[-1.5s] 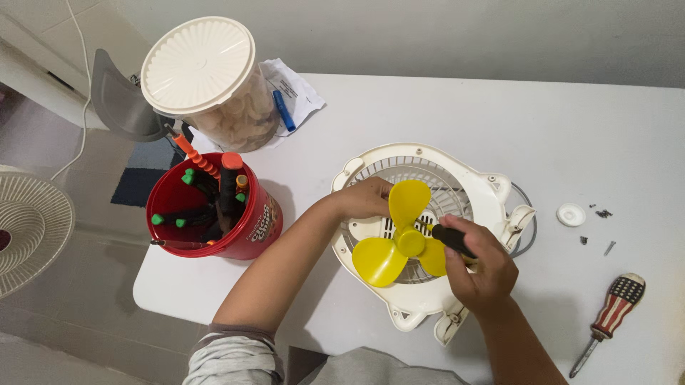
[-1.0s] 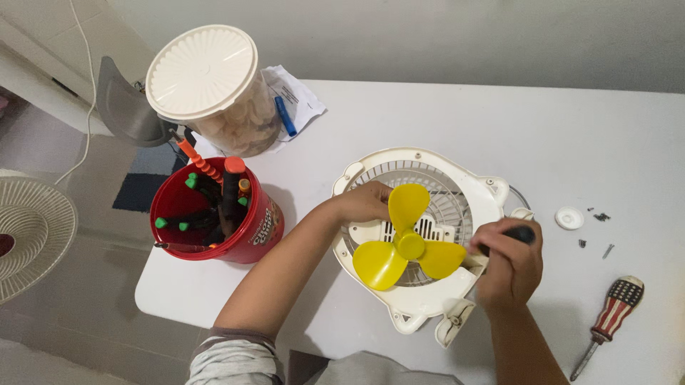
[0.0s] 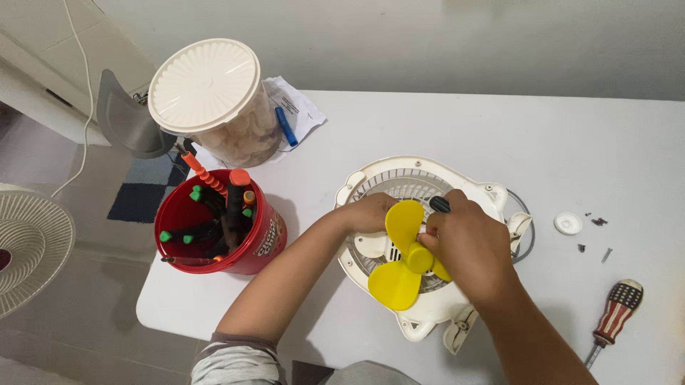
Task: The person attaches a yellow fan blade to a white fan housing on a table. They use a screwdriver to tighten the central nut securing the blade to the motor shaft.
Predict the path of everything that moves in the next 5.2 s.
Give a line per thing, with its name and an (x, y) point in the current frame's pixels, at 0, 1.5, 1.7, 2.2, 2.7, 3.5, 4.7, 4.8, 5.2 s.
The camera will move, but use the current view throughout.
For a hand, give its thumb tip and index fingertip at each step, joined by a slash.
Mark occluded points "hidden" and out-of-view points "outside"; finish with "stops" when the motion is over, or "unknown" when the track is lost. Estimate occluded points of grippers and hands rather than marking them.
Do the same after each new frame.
black-handled screwdriver: (439, 206) (444, 188) (461, 212) (472, 250) (454, 248) (454, 228) (456, 246) (456, 241) (450, 236)
right hand: (424, 240)/(431, 235) (436, 220)/(427, 210) (457, 226)/(461, 193) (458, 260)/(502, 248) (442, 255)/(480, 245) (448, 237)/(474, 217) (421, 239)/(427, 227) (424, 241)/(426, 233) (427, 244)/(422, 234)

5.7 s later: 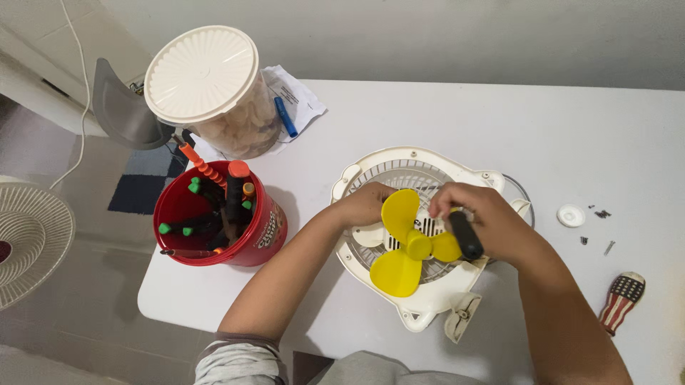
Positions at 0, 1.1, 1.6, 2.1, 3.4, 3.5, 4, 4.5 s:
black-handled screwdriver: (461, 232) (428, 222) (428, 216) (421, 213) (425, 210) stops
yellow fan blade: (417, 247) (430, 242) (433, 241) (432, 241) (431, 238) stops
right hand: (444, 223)/(446, 214) (442, 231)/(437, 232) (436, 227)/(443, 234) (424, 228)/(438, 229) (428, 224)/(441, 230) (428, 225)/(443, 231) (425, 226)/(436, 224) (426, 220)/(439, 224)

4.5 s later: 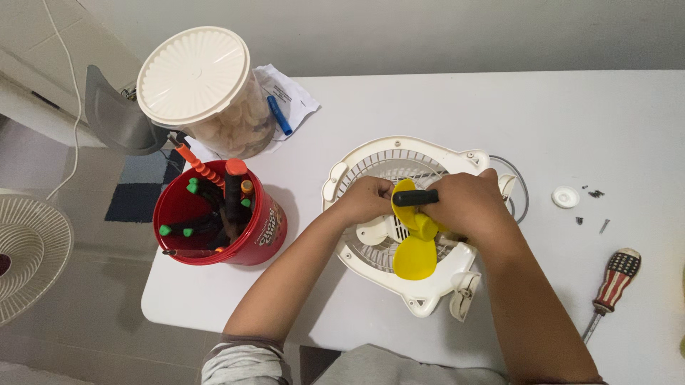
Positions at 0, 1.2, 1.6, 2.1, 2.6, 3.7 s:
right hand: (421, 212)/(435, 215) (424, 213)/(441, 219) (423, 214)/(432, 213) (422, 214)/(435, 217) (421, 214)/(436, 217) (422, 215)/(422, 205)

